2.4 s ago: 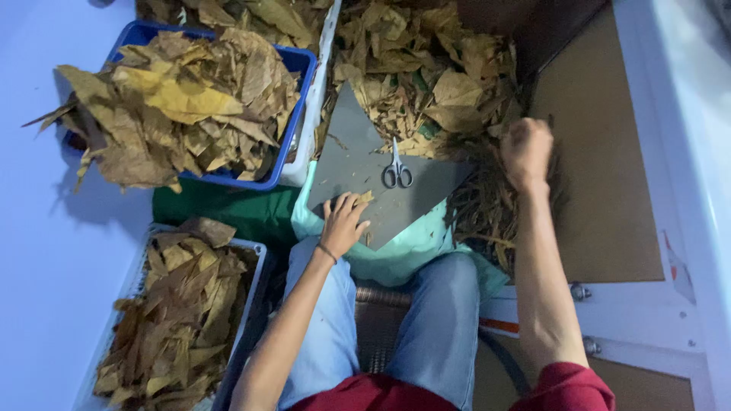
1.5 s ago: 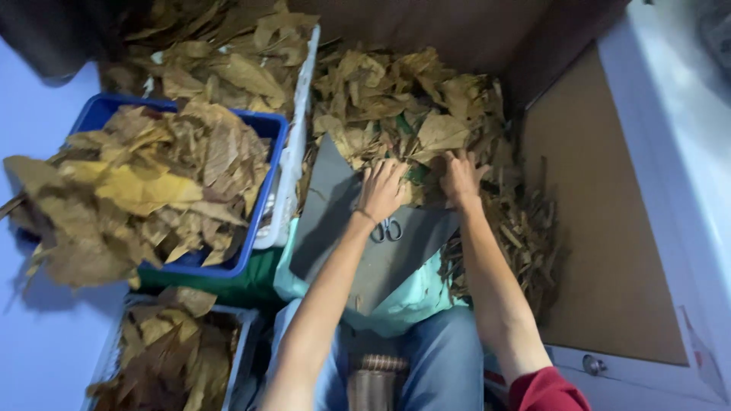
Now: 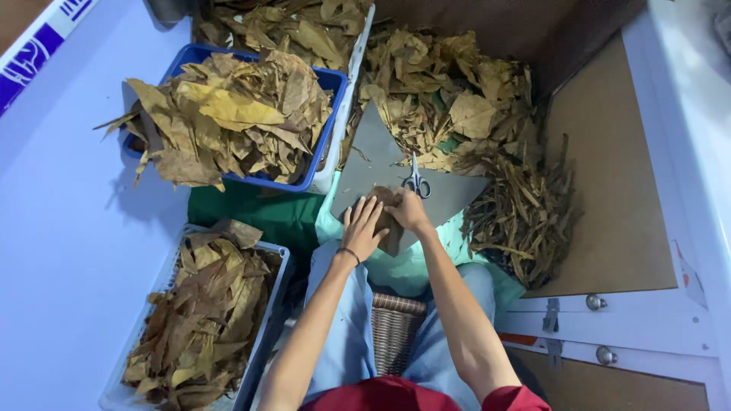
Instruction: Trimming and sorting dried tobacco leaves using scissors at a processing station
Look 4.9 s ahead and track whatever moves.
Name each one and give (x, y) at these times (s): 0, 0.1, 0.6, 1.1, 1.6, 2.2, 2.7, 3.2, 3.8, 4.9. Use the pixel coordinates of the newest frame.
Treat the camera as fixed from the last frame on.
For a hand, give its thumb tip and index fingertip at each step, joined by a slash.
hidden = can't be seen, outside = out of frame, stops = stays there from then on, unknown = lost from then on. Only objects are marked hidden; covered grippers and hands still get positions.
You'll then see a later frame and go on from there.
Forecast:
black-handled scissors: (416, 179) (416, 179) (413, 178) (420, 186) (416, 214) (421, 239) (421, 242) (416, 240) (424, 244) (414, 251)
left hand: (387, 228)/(382, 203) (389, 233)/(380, 205) (388, 220)/(382, 202) (393, 227)/(384, 201) (400, 215)/(385, 196) (402, 217)/(391, 207) (401, 216)/(388, 205) (400, 216)/(388, 206) (399, 214)/(393, 215) (399, 228)/(400, 218)
right hand: (383, 206)/(392, 199) (385, 211)/(394, 196) (403, 193)/(412, 185) (413, 200)/(426, 200) (423, 214)/(422, 221) (415, 229)/(416, 249) (418, 240)/(420, 260) (416, 239)/(415, 251) (423, 241)/(422, 254) (415, 250)/(414, 265)

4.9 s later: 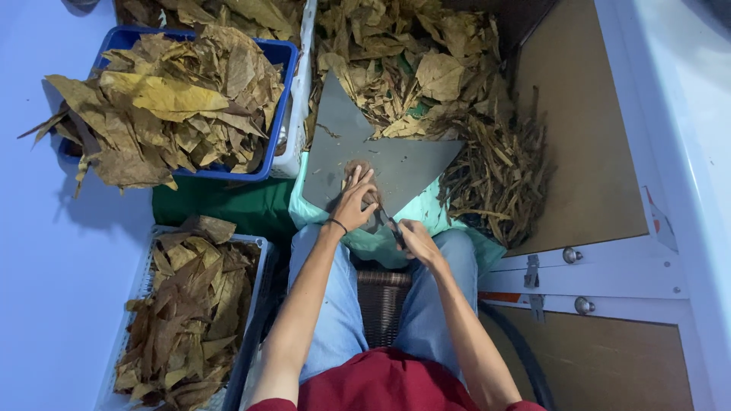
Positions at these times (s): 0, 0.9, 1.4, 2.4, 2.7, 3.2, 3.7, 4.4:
black-handled scissors: (392, 226) (388, 227) (384, 225) (381, 216) (380, 216) (382, 214) stops
left hand: (376, 202)/(377, 191) (376, 205)/(375, 189) (377, 204)/(373, 181) (376, 204)/(374, 181) (377, 205)/(373, 182) (364, 212)/(368, 194) stops
right hand: (393, 225)/(394, 239) (391, 230)/(392, 242) (388, 232)/(396, 241) (383, 226)/(396, 229) (383, 225)/(395, 228) (384, 223)/(396, 229) (381, 220)/(393, 224) (380, 214)/(391, 224)

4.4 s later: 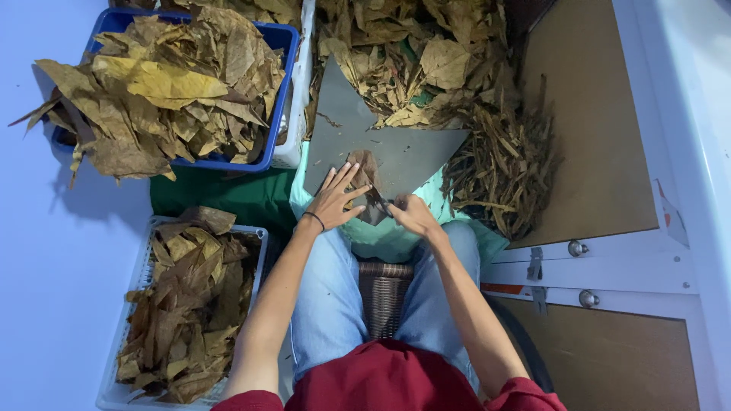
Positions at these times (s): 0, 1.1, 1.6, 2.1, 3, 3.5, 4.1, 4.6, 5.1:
black-handled scissors: (383, 202) (379, 197) (378, 195) (382, 192) (386, 199) (382, 198) (376, 191) stops
right hand: (384, 207)/(394, 217) (383, 204)/(393, 210) (384, 203)/(393, 208) (382, 193)/(391, 207) (389, 201)/(394, 213) (386, 202)/(393, 212) (376, 196)/(388, 202) (378, 196)/(384, 204) (375, 190)/(379, 199)

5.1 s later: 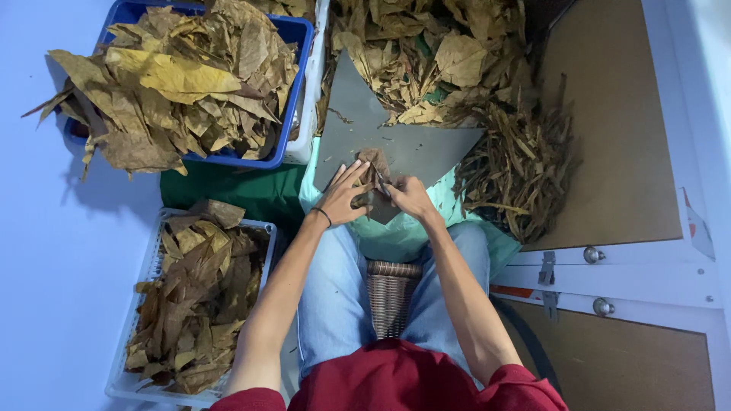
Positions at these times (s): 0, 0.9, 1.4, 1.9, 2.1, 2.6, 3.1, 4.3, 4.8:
black-handled scissors: (384, 185) (389, 176) (385, 172) (383, 176) (382, 175) (382, 172) (387, 177) (381, 176) (376, 170)
right hand: (386, 189)/(390, 198) (389, 174)/(393, 189) (388, 174)/(391, 189) (389, 182)/(396, 190) (384, 179)/(392, 190) (384, 173)/(390, 187) (389, 178)/(394, 191) (384, 178)/(393, 189) (383, 176)/(389, 183)

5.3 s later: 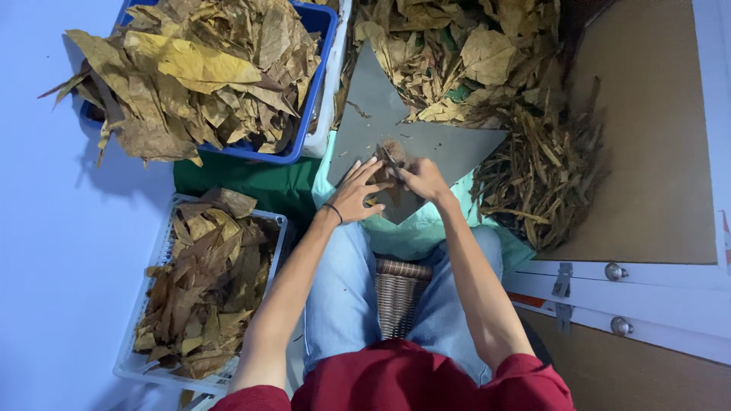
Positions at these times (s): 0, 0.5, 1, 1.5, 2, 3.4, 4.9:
black-handled scissors: (394, 167) (411, 231) (408, 235) (408, 231) (409, 230) (415, 221) (418, 212)
left hand: (387, 205)/(390, 188) (391, 194)/(393, 183) (398, 196)/(394, 184) (397, 192)/(393, 185) (397, 194)/(393, 185) (390, 209)/(398, 195) (387, 211)/(396, 196)
right hand: (399, 170)/(405, 181) (414, 231)/(410, 245) (406, 230)/(404, 249) (403, 227)/(407, 246) (405, 227)/(411, 244) (415, 218)/(415, 228) (416, 206)/(422, 221)

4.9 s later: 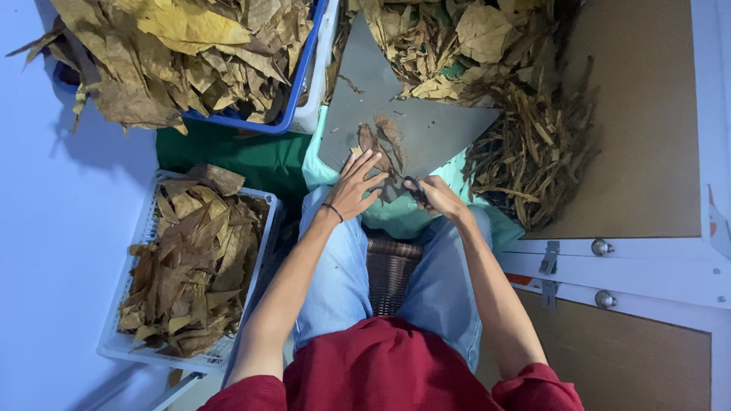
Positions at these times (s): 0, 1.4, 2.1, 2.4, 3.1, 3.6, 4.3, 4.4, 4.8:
black-handled scissors: (411, 188) (401, 182) (408, 184) (410, 184) (411, 183) (403, 175) (398, 178) (397, 177) (393, 173)
right hand: (409, 182)/(415, 198) (405, 186)/(407, 197) (407, 178)/(411, 190) (409, 179)/(412, 189) (408, 181)/(413, 193) (403, 178)/(407, 190) (391, 189)/(409, 184) (393, 189)/(409, 184) (389, 181)/(405, 181)

